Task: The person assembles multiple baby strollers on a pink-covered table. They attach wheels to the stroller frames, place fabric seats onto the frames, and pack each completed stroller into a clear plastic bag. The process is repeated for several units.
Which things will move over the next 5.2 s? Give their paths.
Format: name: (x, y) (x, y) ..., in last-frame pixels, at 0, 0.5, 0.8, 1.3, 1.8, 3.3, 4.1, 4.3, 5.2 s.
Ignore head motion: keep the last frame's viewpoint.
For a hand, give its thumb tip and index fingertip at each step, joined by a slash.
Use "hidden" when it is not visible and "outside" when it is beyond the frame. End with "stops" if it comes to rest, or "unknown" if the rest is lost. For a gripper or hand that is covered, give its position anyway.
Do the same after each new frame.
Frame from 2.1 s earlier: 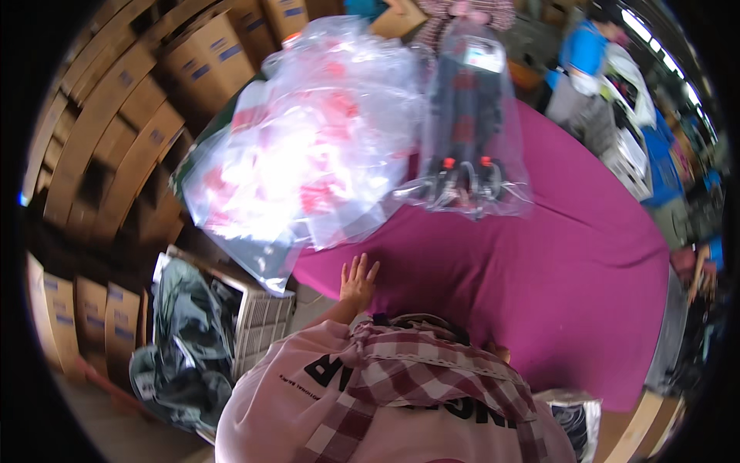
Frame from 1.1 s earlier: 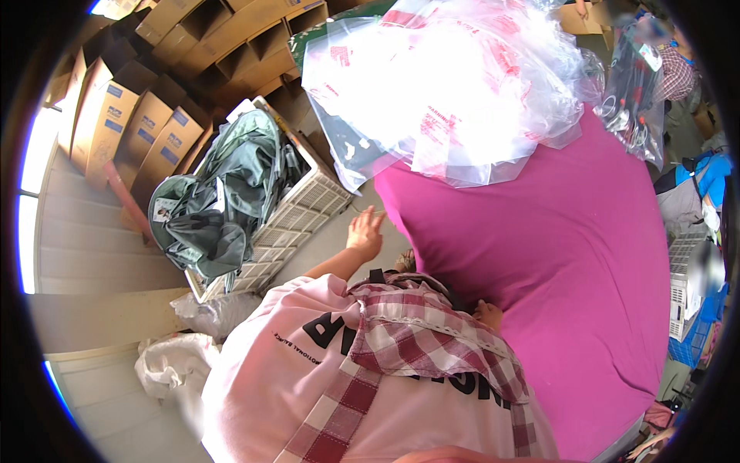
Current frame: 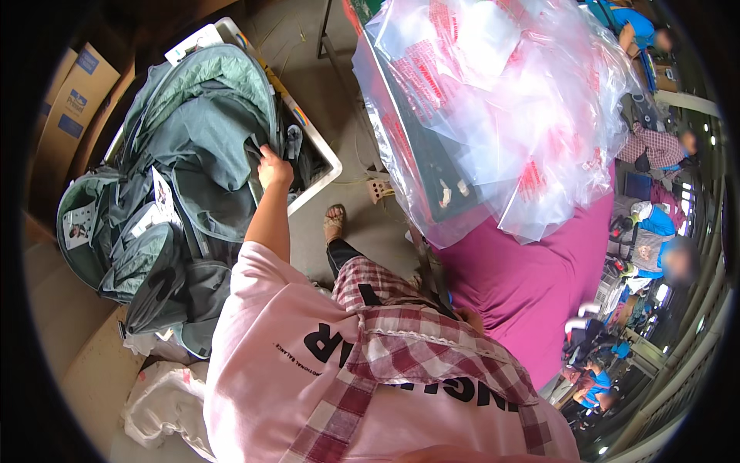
gray-green fabric stroller canopy: (210, 139) (257, 146) (599, 264) (588, 359) (546, 299) (541, 240) stops
black folded stroller frame with white handles: hidden hidden (628, 374) (628, 374) (628, 374) (606, 372) (591, 327) stops
left hand: (281, 161)/(267, 148) (311, 206)/(300, 186) (571, 373)/(580, 364) (559, 339)/(567, 320) (540, 286)/(563, 274) (577, 334)/(581, 330) (558, 313)/(554, 307) (565, 309)/(560, 304) (558, 305)/(562, 299)
right hand: (452, 314)/(452, 313) (441, 314)/(440, 312) (502, 315)/(496, 303) (571, 362)/(576, 357) (514, 361)/(525, 349) (574, 341)/(577, 339) (571, 288)/(572, 286) (575, 282)/(575, 281) (578, 265)/(576, 266)

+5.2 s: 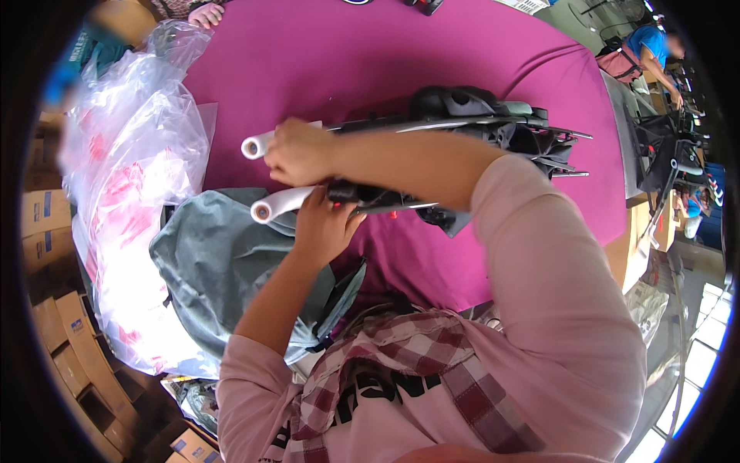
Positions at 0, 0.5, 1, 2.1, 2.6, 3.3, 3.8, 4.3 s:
gray-green fabric stroller canopy: (225, 266) (225, 266) (225, 266) (248, 267) (229, 285) (381, 270) (415, 157) (393, 70)
black folded stroller frame with white handles: (445, 150) (488, 149) (474, 148) (399, 131) stops
left hand: (359, 216)/(350, 202) (343, 210)/(334, 201) (309, 163)/(298, 151) (229, 326)/(211, 325) (238, 337)/(221, 320) (297, 276)/(282, 254) (338, 195)/(281, 169) (349, 68)/(332, 45)
right hand: (277, 175)/(287, 167) (295, 144)/(297, 106) (519, 170)/(520, 167) (352, 292)/(363, 284) (330, 283)/(329, 270) (491, 260)/(501, 229) (496, 175)/(531, 139) (452, 83)/(460, 50)

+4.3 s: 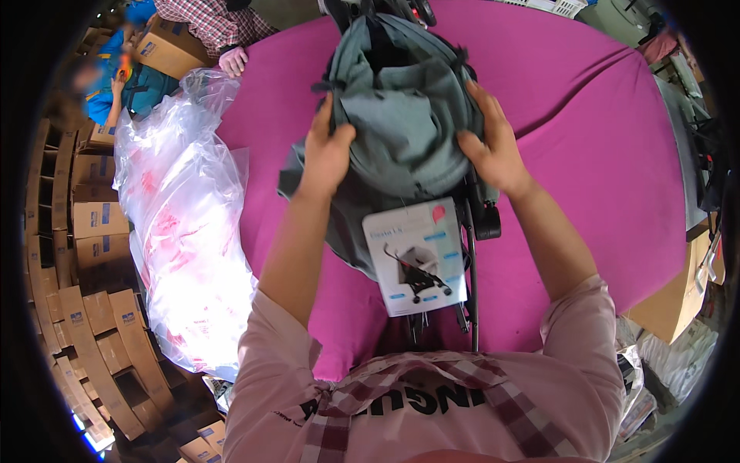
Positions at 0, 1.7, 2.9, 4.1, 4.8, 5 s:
gray-green fabric stroller canopy: (399, 122) (346, 96) stops
black folded stroller frame with white handles: (445, 208) (385, 234) (374, 229) stops
black wheel assembly with red tabs: hidden hidden (584, 342) (370, 348) (364, 360) (364, 360)
clear plastic bag with red print: hidden hidden hidden hidden (214, 275) (228, 283)
left hand: (349, 128)/(334, 99) (348, 326)/(343, 317) (377, 386)/(373, 374) (336, 352)/(325, 335) (222, 281)/(203, 274) (251, 292)/(251, 289)
right hand: (462, 133)/(470, 86) (494, 394)/(500, 391) (586, 352)/(599, 348) (420, 368)/(436, 339) (327, 368)/(320, 357) (307, 366)/(304, 360)

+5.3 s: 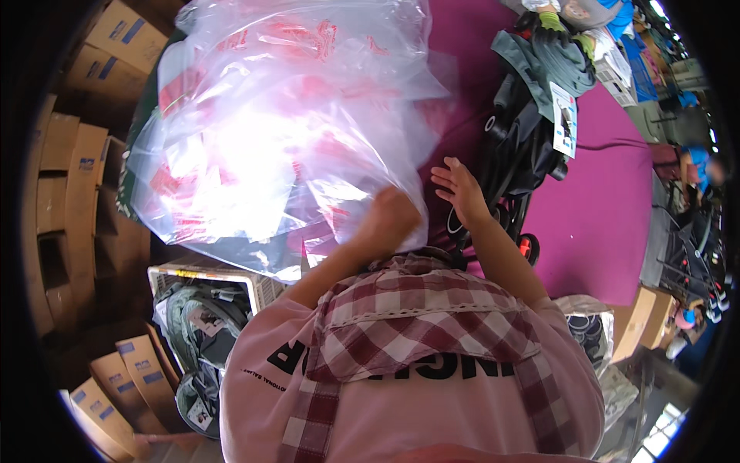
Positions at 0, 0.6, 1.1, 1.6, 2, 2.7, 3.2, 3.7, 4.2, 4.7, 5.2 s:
clear plastic bag with red print: (347, 174) (390, 169) (354, 225) (321, 239) (313, 283) (328, 286) (339, 268) (343, 284) (341, 274) (372, 282) outside
left hand: (409, 223)/(410, 221) (397, 230)/(396, 202) (351, 308)/(351, 304) (321, 310)/(325, 302) (323, 353)/(330, 349) (334, 300)/(314, 286) (375, 290)/(358, 289) (343, 324)/(336, 329) (306, 317)/(295, 313) (333, 355)/(338, 349) (258, 462)/(251, 461)
right hand: (447, 166)/(440, 163) (454, 240)/(447, 226) (415, 190)/(416, 173) (387, 302)/(385, 293) (363, 230)/(376, 212) (387, 315)/(377, 310) (401, 332)/(398, 327) (359, 279)/(361, 278) (410, 277)/(420, 273) (357, 236)/(349, 224) (218, 430)/(198, 445)

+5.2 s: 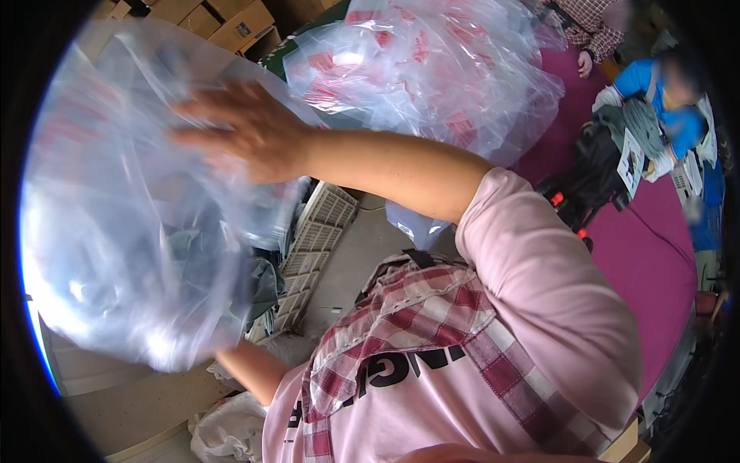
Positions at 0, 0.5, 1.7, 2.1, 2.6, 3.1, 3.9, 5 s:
clear plastic bag with red print: (145, 197) (402, 168) (557, 177) (560, 143) (609, 110) (562, 94) (560, 83) (560, 83)
black folded stroller frame with white handles: hidden hidden hidden hidden hidden hidden (698, 234) (681, 262)
left hand: (207, 272)/(202, 267) (364, 165)/(369, 124) (596, 93)/(584, 95) (607, 75)/(592, 77) (586, 90)/(576, 80) (426, 131)/(427, 124) (571, 198)/(574, 194) (525, 188)/(523, 185)
right hand: (251, 146)/(224, 130) (387, 226)/(400, 199) (622, 171)/(624, 168) (575, 214)/(565, 212) (563, 156)/(541, 160) (573, 140)/(572, 149) (567, 270)/(562, 274) (639, 281)/(633, 282)

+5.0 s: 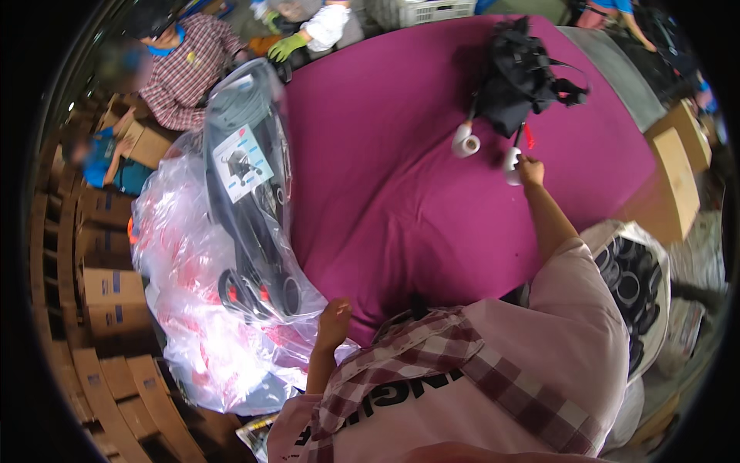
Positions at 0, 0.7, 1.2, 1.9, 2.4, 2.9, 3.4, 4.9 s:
black folded stroller frame with white handles: (515, 83) (450, 204) (443, 193) (439, 182) (450, 182) (447, 168) (433, 166) (280, 355)
left hand: (347, 308)/(345, 302) (341, 294)/(342, 281) (435, 196)/(422, 155) (385, 206)/(379, 181) (347, 270)/(337, 251) (379, 318)/(375, 320) (351, 267)/(330, 252) (341, 434)/(330, 440)
right hand: (509, 154)/(508, 158) (462, 290)/(484, 263) (392, 284)/(403, 274) (371, 279)/(376, 275) (449, 218)/(452, 209) (521, 125)/(529, 120) (522, 159)/(529, 160) (303, 385)/(307, 384)

